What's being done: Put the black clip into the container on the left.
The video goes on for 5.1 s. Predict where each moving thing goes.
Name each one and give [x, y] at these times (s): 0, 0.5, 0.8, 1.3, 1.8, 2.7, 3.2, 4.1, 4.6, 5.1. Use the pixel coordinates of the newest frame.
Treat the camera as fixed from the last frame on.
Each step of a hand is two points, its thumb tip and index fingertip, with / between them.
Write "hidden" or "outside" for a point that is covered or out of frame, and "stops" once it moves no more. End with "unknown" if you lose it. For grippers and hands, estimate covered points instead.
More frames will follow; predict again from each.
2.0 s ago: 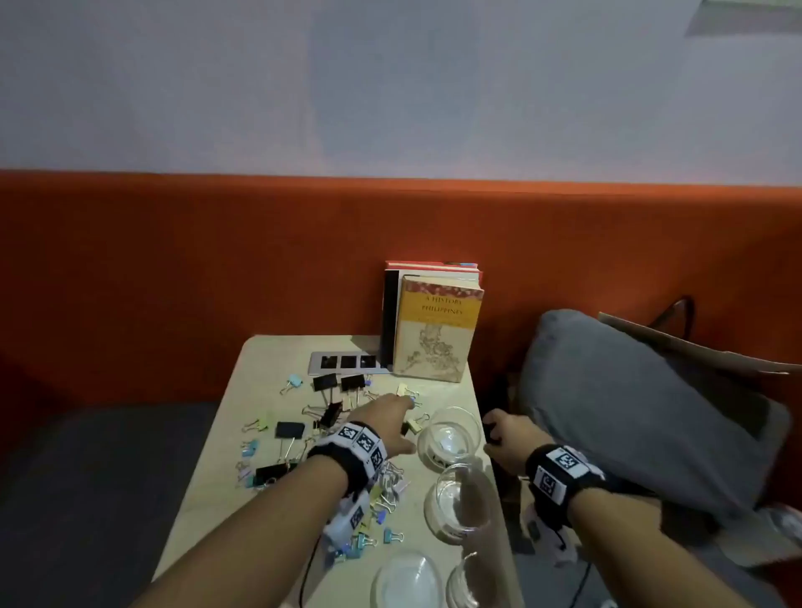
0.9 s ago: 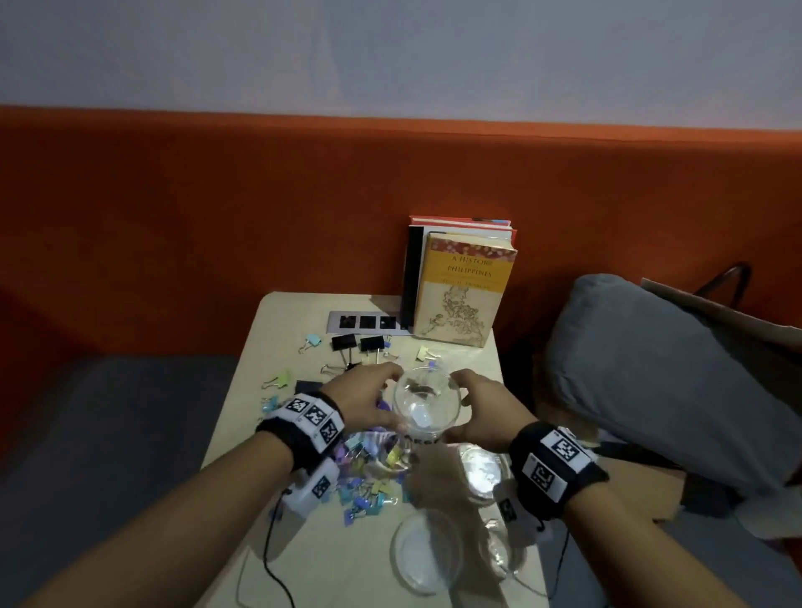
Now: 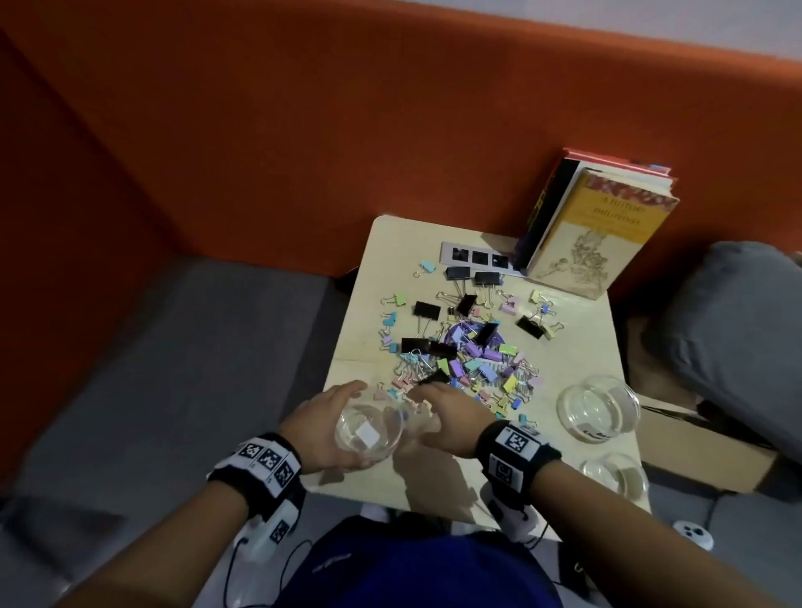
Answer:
clear round plastic container: [370, 427] [360, 420] [354, 424] [352, 419] [351, 420] [350, 417] [358, 421] [362, 418] [364, 417] [370, 416]
large black binder clip: [435, 379] [426, 388] [426, 387] [428, 382] [435, 370] [367, 410] stops
large black binder clip: [442, 350] [442, 350] [442, 350] [442, 350] [442, 350] [442, 350] [444, 362] [448, 386] [444, 406] [447, 376]
left hand: [371, 464]/[366, 383] [362, 457]/[354, 372] [355, 457]/[353, 380] [351, 452]/[347, 379] [352, 455]/[349, 381] [353, 450]/[346, 377] [360, 452]/[355, 379] [365, 455]/[367, 380] [365, 453]/[368, 377] [372, 448]/[372, 375]
right hand: [418, 435]/[408, 393] [439, 397]/[428, 377] [435, 392]/[436, 385] [418, 389]/[443, 374] [430, 383]/[432, 355] [421, 385]/[418, 383] [426, 359]/[411, 334] [455, 396]/[444, 364] [460, 408]/[431, 385] [450, 390]/[450, 357]

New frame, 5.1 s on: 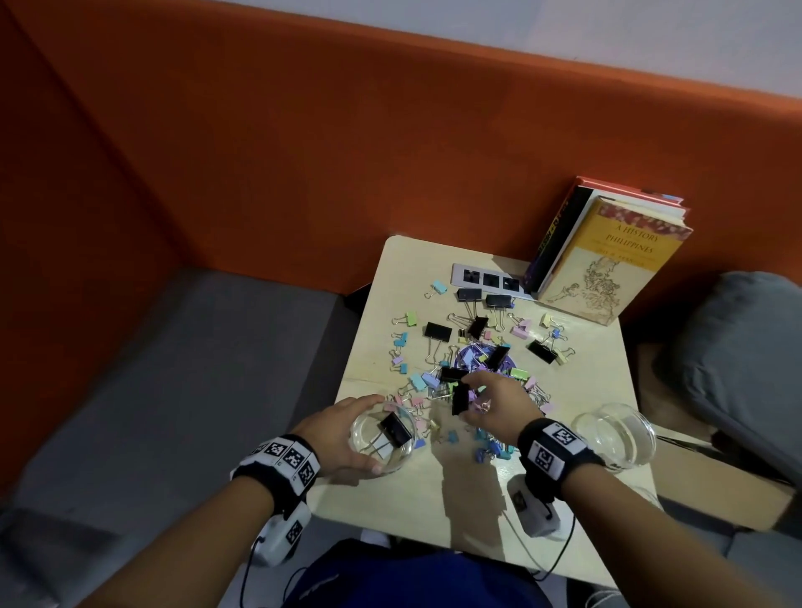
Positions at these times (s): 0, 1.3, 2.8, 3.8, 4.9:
large black binder clip: [460, 399] [384, 448] [384, 448] hidden hidden
large black binder clip: [452, 375] [449, 376] [442, 393] [395, 428] [395, 428]
right hand: [463, 414]/[463, 380] [468, 387]/[445, 368] [428, 397]/[453, 392] [428, 400]/[422, 395] [492, 374]/[497, 367]

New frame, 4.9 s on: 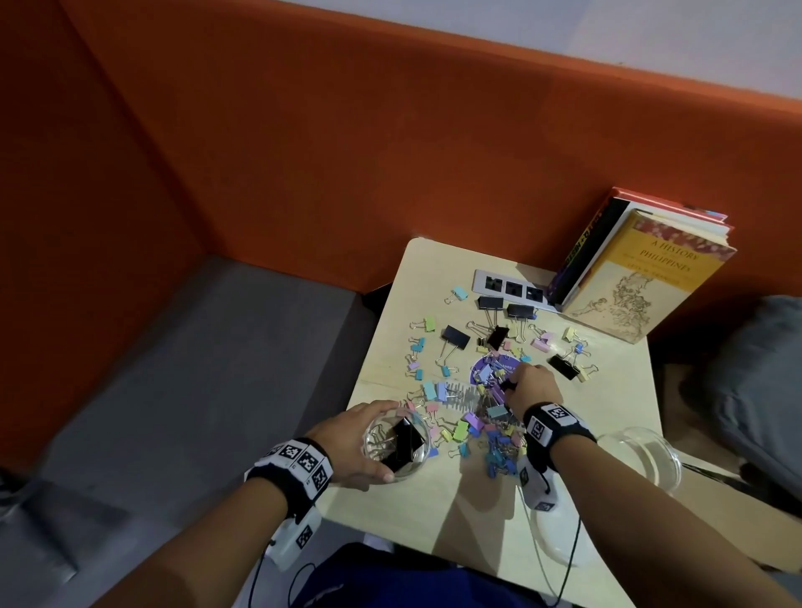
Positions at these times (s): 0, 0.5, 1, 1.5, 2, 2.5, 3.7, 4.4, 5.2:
large black binder clip: [509, 384] [434, 416] [400, 431] [400, 431] hidden hidden hidden hidden hidden
large black binder clip: [455, 337] [455, 337] [455, 337] [455, 337] [451, 334] [456, 364] [398, 420] [391, 421] [386, 424]
right hand: [510, 387]/[516, 379] [441, 432]/[432, 403] [428, 439]/[425, 423] [454, 381]/[454, 374] [460, 367]/[448, 331] [469, 377]/[455, 353] [456, 388]/[452, 384] [394, 428]/[396, 415] [402, 415]/[395, 415]

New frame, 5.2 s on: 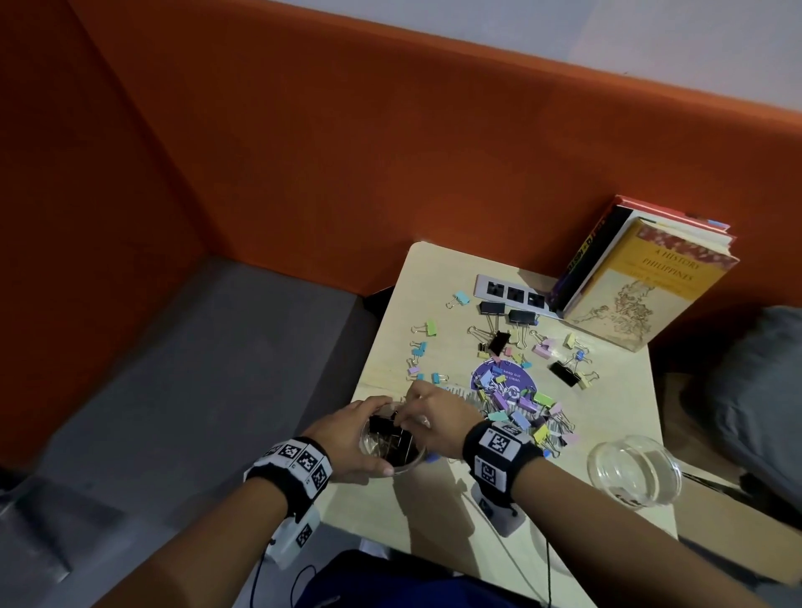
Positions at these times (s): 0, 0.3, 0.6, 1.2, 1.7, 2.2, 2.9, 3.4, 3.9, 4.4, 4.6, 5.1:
large black binder clip: [499, 342] [499, 342] [502, 339] [497, 360] [475, 352] [396, 431] [396, 434] hidden hidden hidden hidden hidden
large black binder clip: [564, 374] [564, 374] [564, 374] [564, 374] [564, 374] [564, 374] [564, 374] [551, 376] [487, 373] [399, 426] [394, 414] [395, 414]
left hand: [395, 473]/[392, 397] [395, 473]/[392, 397] [395, 471]/[394, 397] [398, 474]/[393, 399] [398, 475]/[396, 399] [396, 475]/[393, 398] [398, 475]/[399, 401] [402, 473]/[401, 397] [401, 471]/[404, 395] [404, 462]/[395, 395] [397, 428]/[395, 403] [395, 424]/[399, 410]
right hand: [404, 420]/[396, 419] [458, 378]/[451, 375] [495, 370]/[492, 344] [491, 367]/[501, 356] [471, 362]/[481, 349] [414, 459]/[397, 412] [480, 370]/[477, 369] [554, 382]/[554, 376] [490, 379]/[488, 372] [407, 431]/[407, 413] [404, 427]/[411, 409] [413, 416]/[415, 418]

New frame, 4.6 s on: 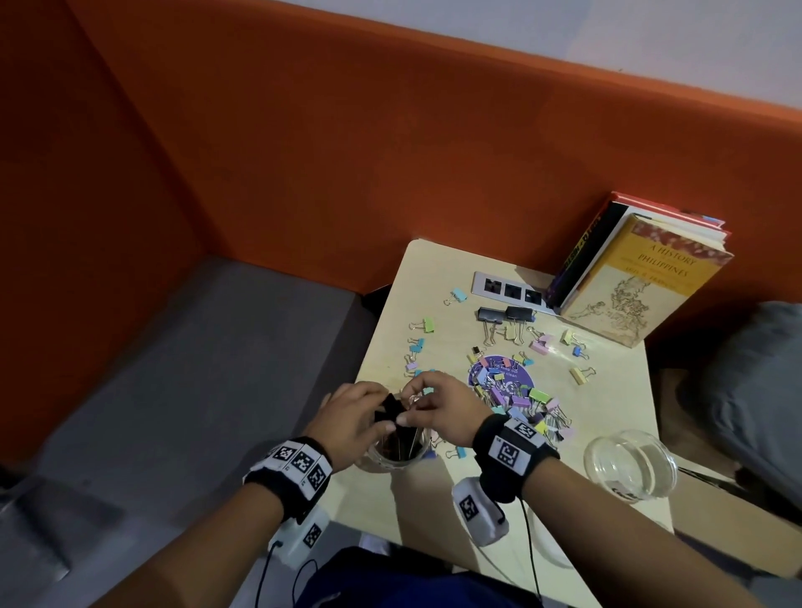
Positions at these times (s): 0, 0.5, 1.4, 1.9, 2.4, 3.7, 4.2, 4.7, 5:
clear round plastic container: [396, 440] [396, 440] [396, 440] [396, 443] [392, 450] [403, 449] [400, 459] [394, 439] [393, 433]
large black binder clip: [391, 409] [392, 409] [385, 419] [388, 431] [387, 435] [399, 438] [400, 443] [395, 430] hidden
left hand: [394, 422]/[392, 398] [392, 418]/[396, 405] [382, 425]/[386, 413] [387, 445]/[387, 409] [388, 435]/[390, 396] [401, 483]/[405, 403] [393, 429]/[402, 411] [401, 465]/[401, 390] [395, 469]/[404, 391]
right hand: [401, 422]/[408, 404] [411, 410]/[412, 413] [428, 427]/[422, 432] [422, 428]/[415, 436] [405, 421]/[407, 416] [414, 417]/[419, 413] [416, 425]/[415, 418] [440, 383]/[444, 386] [485, 356]/[488, 345]

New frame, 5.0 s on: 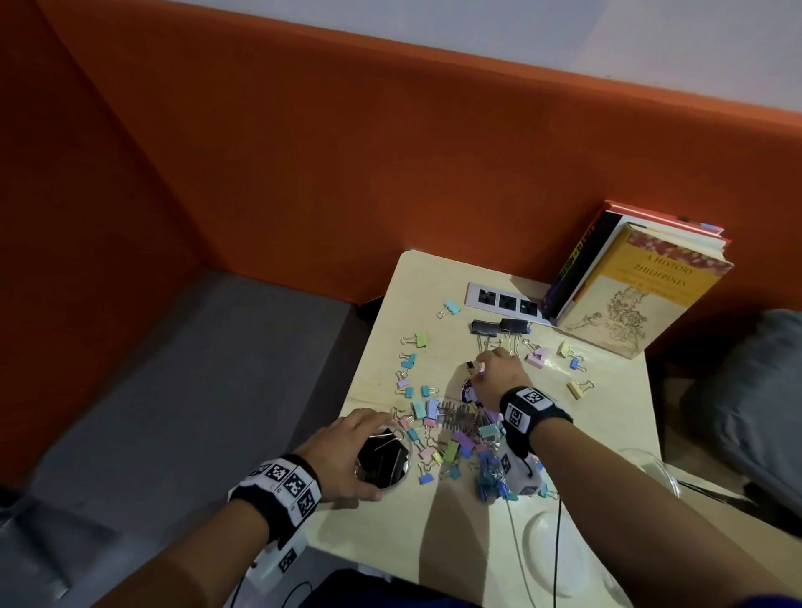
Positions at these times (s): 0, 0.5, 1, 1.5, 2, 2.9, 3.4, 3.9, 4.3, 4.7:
large black binder clip: [484, 328] [474, 349] [471, 362] [474, 364] [388, 429] [369, 453] [371, 457] [379, 449] [389, 453] [380, 451]
left hand: [382, 497]/[392, 413] [384, 490]/[394, 410] [378, 496]/[394, 413] [376, 495]/[392, 411] [378, 493]/[388, 412] [381, 495]/[391, 410] [382, 498]/[392, 412] [383, 496]/[390, 412] [375, 441]/[386, 415] [369, 455]/[370, 441]
right hand: [478, 373]/[481, 360] [483, 374]/[485, 371] [468, 363]/[471, 358] [483, 371]/[477, 360] [376, 433]/[395, 421] [371, 469]/[383, 452] [384, 481]/[370, 442] [394, 469]/[387, 443] stops

